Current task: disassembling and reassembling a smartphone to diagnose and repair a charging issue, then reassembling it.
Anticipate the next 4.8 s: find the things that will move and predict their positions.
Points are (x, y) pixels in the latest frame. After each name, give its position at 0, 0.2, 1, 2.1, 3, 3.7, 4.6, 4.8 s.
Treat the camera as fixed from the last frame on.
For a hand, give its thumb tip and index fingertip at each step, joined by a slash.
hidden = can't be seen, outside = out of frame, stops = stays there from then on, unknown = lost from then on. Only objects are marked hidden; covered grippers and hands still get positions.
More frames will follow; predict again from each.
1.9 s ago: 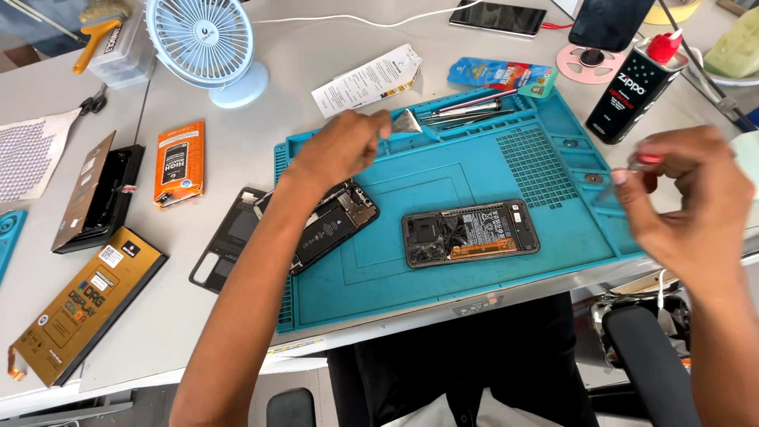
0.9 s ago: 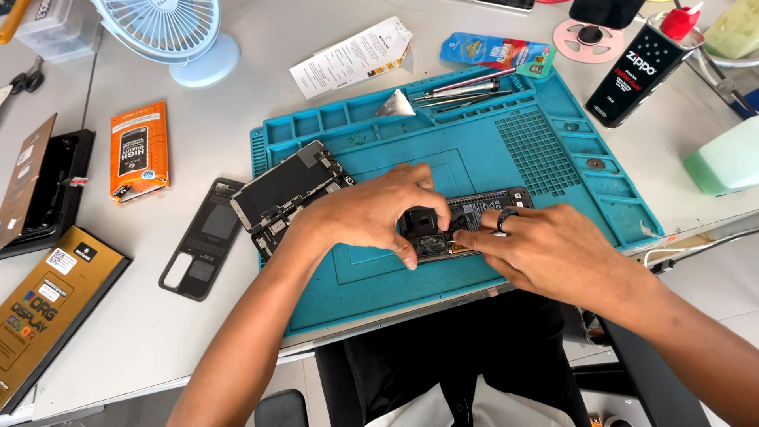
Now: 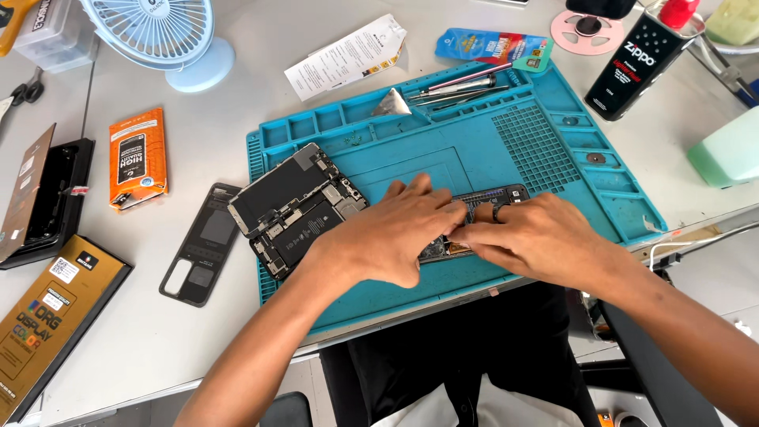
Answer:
black smartphone with back cover removed: (467, 221) (466, 223) (461, 222) (456, 229) stops
silver screwdriver with red cap: hidden hidden hidden (457, 186) (429, 199) (430, 203) (428, 214) (434, 210)
small black plastic camera cover piece: hidden hidden (437, 289) hidden (288, 136) stops
left hand: (400, 264)/(447, 237) (407, 271)/(451, 242) (430, 287)/(450, 303) (370, 180)/(373, 173) (412, 239)/(413, 230) (411, 238)/(415, 232) (416, 248)/(420, 236) (415, 246)/(421, 241)
right hand: (473, 239)/(475, 247) (480, 233)/(480, 243) (476, 229)/(467, 225) (444, 207)/(424, 193) (419, 221)/(413, 170) (412, 226)/(421, 190) (417, 231)/(417, 195) (418, 231)/(428, 192)

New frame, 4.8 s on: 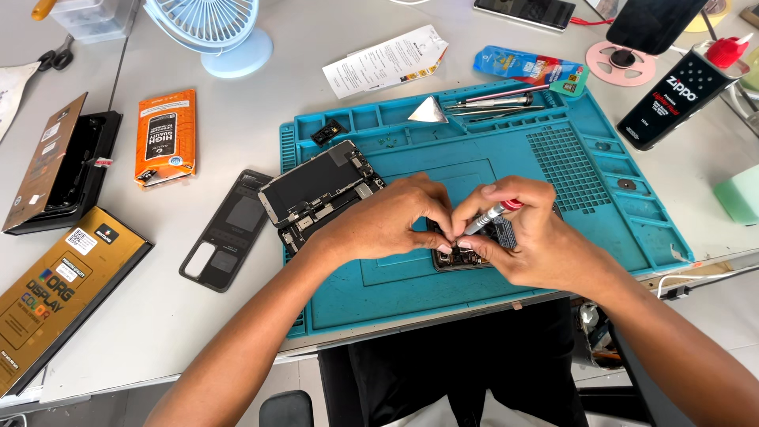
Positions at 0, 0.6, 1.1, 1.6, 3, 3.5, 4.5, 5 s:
silver screwdriver with red cap: (485, 218) (474, 240) (470, 247) (478, 246) (634, 215) (589, 173) (596, 177) (597, 177)
left hand: (448, 254)/(455, 249) (447, 253)/(452, 246) (374, 145)/(379, 138) (399, 166)/(416, 156) (442, 251)/(440, 257) (380, 147)/(392, 139) (456, 276)/(464, 258) (447, 276)/(450, 258)
right hand: (461, 238)/(488, 199) (452, 258)/(471, 213) (450, 267)/(479, 226) (448, 255)/(479, 228) (575, 233)/(652, 206) (599, 192)/(568, 155) (589, 187)/(565, 159) (588, 187)/(565, 160)

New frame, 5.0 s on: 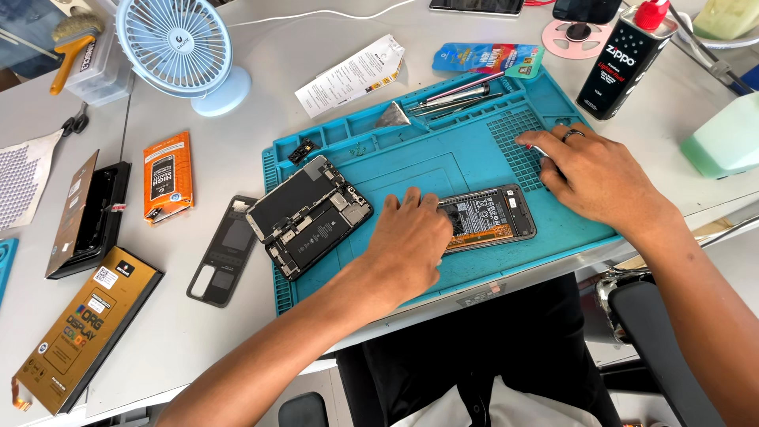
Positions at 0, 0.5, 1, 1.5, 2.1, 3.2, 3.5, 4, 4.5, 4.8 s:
black smartphone with back cover removed: (472, 219) (473, 218) (484, 216) (464, 161) (433, 141) (458, 207) (440, 181) (440, 191) stops
silver screwdriver with red cap: (542, 152) (542, 154) (550, 155) (567, 173) (555, 172) stops
left hand: (426, 265)/(426, 248) (426, 265)/(441, 220) (483, 260)/(489, 187) (441, 155)/(460, 107) (396, 107)/(407, 111) (406, 144)/(446, 166) (398, 159)/(429, 176) (417, 161)/(426, 174) (417, 160)/(425, 167) (412, 146)/(429, 148)
right hand: (547, 161)/(522, 139) (548, 162)/(523, 138) (548, 155)/(523, 136) (532, 160)/(517, 148) (478, 187)/(479, 171) (468, 172)/(437, 129) (423, 208)/(411, 159) (411, 227)/(405, 159) (410, 227)/(406, 159) (413, 223)/(407, 179)

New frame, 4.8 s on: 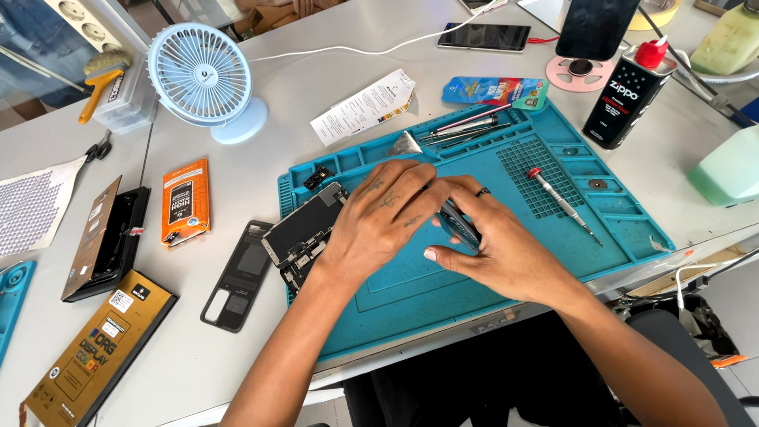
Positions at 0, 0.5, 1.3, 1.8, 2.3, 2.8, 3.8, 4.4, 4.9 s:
black smartphone with back cover removed: (451, 219) (441, 218) (437, 195) (435, 169) (433, 175) (433, 176) (440, 181) (488, 137) (422, 145)
left hand: (427, 182)/(444, 184) (413, 188)/(419, 192) (406, 194)/(425, 176) (402, 179)/(405, 143) (403, 194)/(399, 149) (404, 191)/(403, 150) (406, 193)/(410, 150) (470, 209)/(423, 149) (355, 151)/(364, 150)
right hand: (427, 254)/(421, 211) (434, 257)/(429, 209) (438, 224)/(423, 168) (429, 200)/(438, 115) (418, 207)/(438, 126) (423, 204)/(430, 135) (424, 207)/(434, 139) (528, 127)/(580, 95) (473, 164)/(506, 141)

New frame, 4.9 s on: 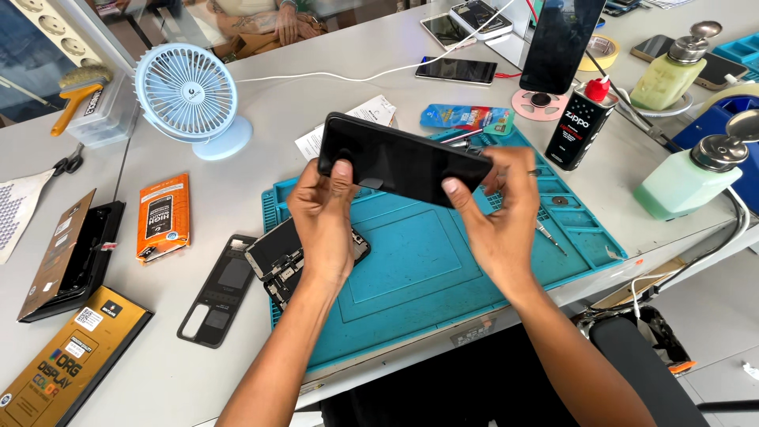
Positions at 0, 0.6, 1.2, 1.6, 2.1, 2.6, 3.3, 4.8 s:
black smartphone with back cover removed: (406, 160) (377, 203) (390, 212) (388, 211) (379, 212) (245, 172) (268, 178) (365, 211)
left hand: (344, 164)/(352, 163) (335, 159)/(352, 164) (357, 168)/(371, 179) (355, 168)/(369, 184) (345, 164)/(363, 177) (165, 155)/(185, 150) (195, 155)/(206, 139) (317, 167)/(336, 165)
right hand: (451, 178)/(480, 157) (432, 231)/(426, 220) (436, 239)/(429, 248) (435, 245)/(428, 245) (437, 236)/(430, 234) (374, 181)/(369, 179) (362, 185)/(363, 180) (412, 254)/(400, 246)

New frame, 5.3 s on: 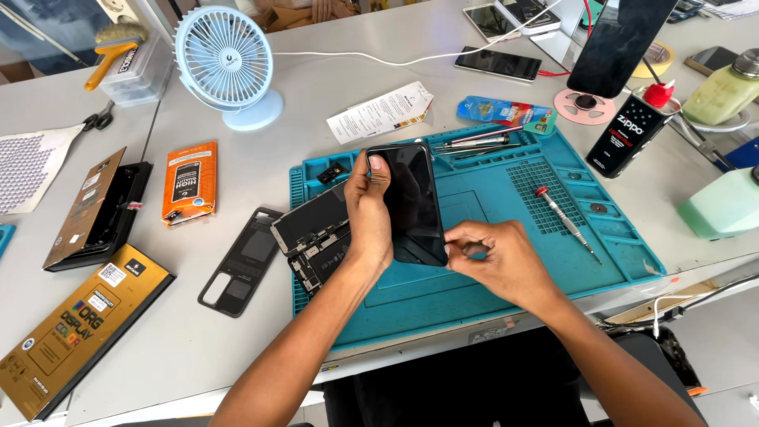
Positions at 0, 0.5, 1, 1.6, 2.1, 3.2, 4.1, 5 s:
black smartphone with back cover removed: (409, 202) (425, 211) (456, 226) (505, 261) (492, 251) (497, 288) (488, 274) (489, 270)
left hand: (371, 157)/(387, 157) (399, 160)/(417, 172) (441, 186)/(447, 206) (514, 242)/(503, 249) (487, 228)/(481, 236) (516, 298)/(550, 287) (547, 295)/(532, 290) (508, 285)/(532, 284)
right hand: (450, 252)/(440, 247) (456, 225)/(456, 222) (511, 221)/(488, 200) (558, 284)/(531, 242) (537, 272)/(520, 231) (565, 317)/(560, 311) (556, 313)/(548, 299) (558, 307)/(552, 300)

